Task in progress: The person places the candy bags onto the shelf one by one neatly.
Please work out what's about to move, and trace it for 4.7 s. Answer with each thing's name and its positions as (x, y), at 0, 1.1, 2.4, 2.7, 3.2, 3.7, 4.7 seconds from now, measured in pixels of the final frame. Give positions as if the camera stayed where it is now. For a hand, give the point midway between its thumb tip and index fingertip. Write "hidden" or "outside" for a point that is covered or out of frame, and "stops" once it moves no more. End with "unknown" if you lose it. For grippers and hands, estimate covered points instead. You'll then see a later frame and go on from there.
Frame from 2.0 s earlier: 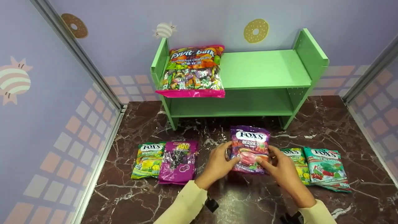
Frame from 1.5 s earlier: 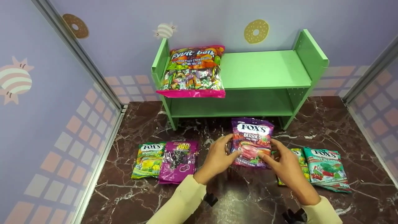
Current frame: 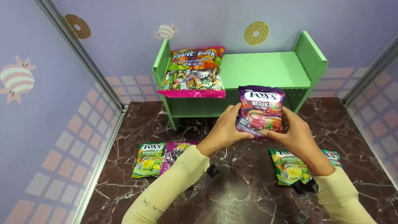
purple Fox's Berries candy bag: (261, 112) (262, 88) (252, 72) (250, 71) (245, 71) (240, 70) (241, 70)
left hand: (245, 116) (249, 92) (246, 75) (245, 74) (240, 77) (235, 79) (248, 83)
right hand: (266, 116) (268, 93) (260, 77) (258, 76) (254, 75) (248, 75) (258, 81)

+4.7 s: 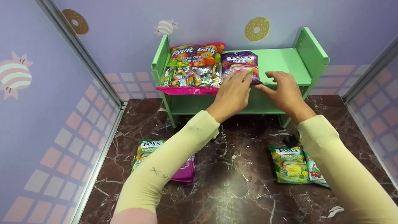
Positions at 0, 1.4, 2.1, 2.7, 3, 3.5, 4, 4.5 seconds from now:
magenta 100 candy bag: (185, 169) (185, 169) (185, 169) (185, 169) (180, 159) (180, 159) (188, 159) (196, 160)
green-yellow Fox's candy bag: (146, 154) (146, 154) (146, 154) (146, 154) (149, 156) (148, 156) (156, 157) (164, 157)
green-yellow Fox's candy bag: (289, 164) (289, 164) (289, 164) (289, 164) (287, 163) (286, 163) (282, 163) (270, 163)
left hand: (249, 80) (224, 120) (201, 133) (174, 142) (166, 146) (165, 149) unknown
right hand: (259, 78) (268, 121) (277, 139) (281, 155) (280, 164) (279, 165) (272, 164) (261, 162)

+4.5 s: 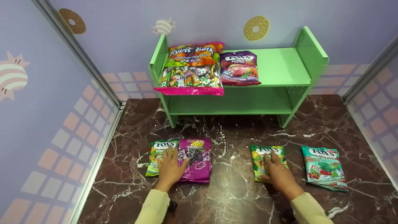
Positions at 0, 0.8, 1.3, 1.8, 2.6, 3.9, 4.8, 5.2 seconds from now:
teal Fox's Mint Blossom candy bag: (324, 167) (324, 167) (324, 167) (324, 167) (324, 167) (320, 166) (304, 168) (303, 170)
magenta 100 candy bag: (194, 161) (213, 163) stops
green-yellow Fox's candy bag: (162, 158) (180, 158) (183, 159) stops
green-yellow Fox's candy bag: (269, 164) (250, 164) stops
left hand: (180, 149) (198, 151) (201, 152) (201, 149) (249, 152) (287, 168) (290, 172) (290, 171)
right hand: (260, 163) (240, 165) (239, 164) (243, 161) (291, 153) (327, 160) (314, 160) (314, 162)

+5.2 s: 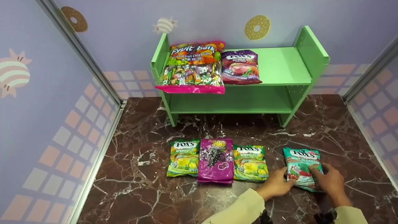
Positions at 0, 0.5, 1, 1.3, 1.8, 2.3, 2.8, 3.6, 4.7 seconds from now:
teal Fox's Mint Blossom candy bag: (303, 168) (302, 167) (301, 162) (298, 157) (294, 149) (292, 138) (291, 127) (292, 112) (286, 90)
left hand: (290, 170) (290, 168) (288, 164) (284, 160) (279, 154) (277, 146) (274, 136) (274, 122) (270, 97)
right hand: (314, 161) (314, 160) (309, 154) (304, 151) (297, 150) (295, 144) (293, 134) (294, 120) (289, 94)

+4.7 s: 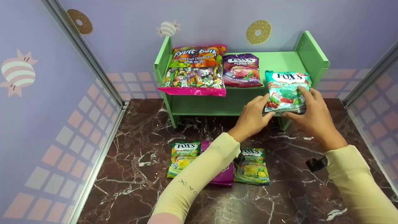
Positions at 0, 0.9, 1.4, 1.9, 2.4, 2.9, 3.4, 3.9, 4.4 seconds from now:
teal Fox's Mint Blossom candy bag: (287, 93) (284, 81) (282, 76) (283, 71) stops
left hand: (270, 100) (272, 88) (274, 83) (275, 82) (277, 82) (277, 82) (275, 98) (261, 115) (240, 122)
right hand: (289, 98) (287, 87) (286, 81) (283, 75) (282, 72) (283, 73) (281, 89) (271, 110) (260, 123)

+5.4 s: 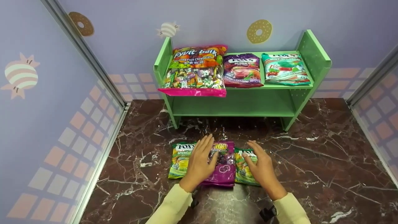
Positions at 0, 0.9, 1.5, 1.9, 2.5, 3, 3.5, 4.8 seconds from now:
magenta 100 candy bag: (219, 164) (218, 164) (217, 163) (217, 162) (217, 161) (217, 161) (217, 160) (224, 143)
left hand: (213, 142) (205, 157) (203, 167) (204, 167) (205, 166) (205, 166) (206, 166) (212, 150)
right hand: (243, 145) (230, 159) (227, 167) (227, 168) (225, 167) (226, 165) (226, 165) (234, 150)

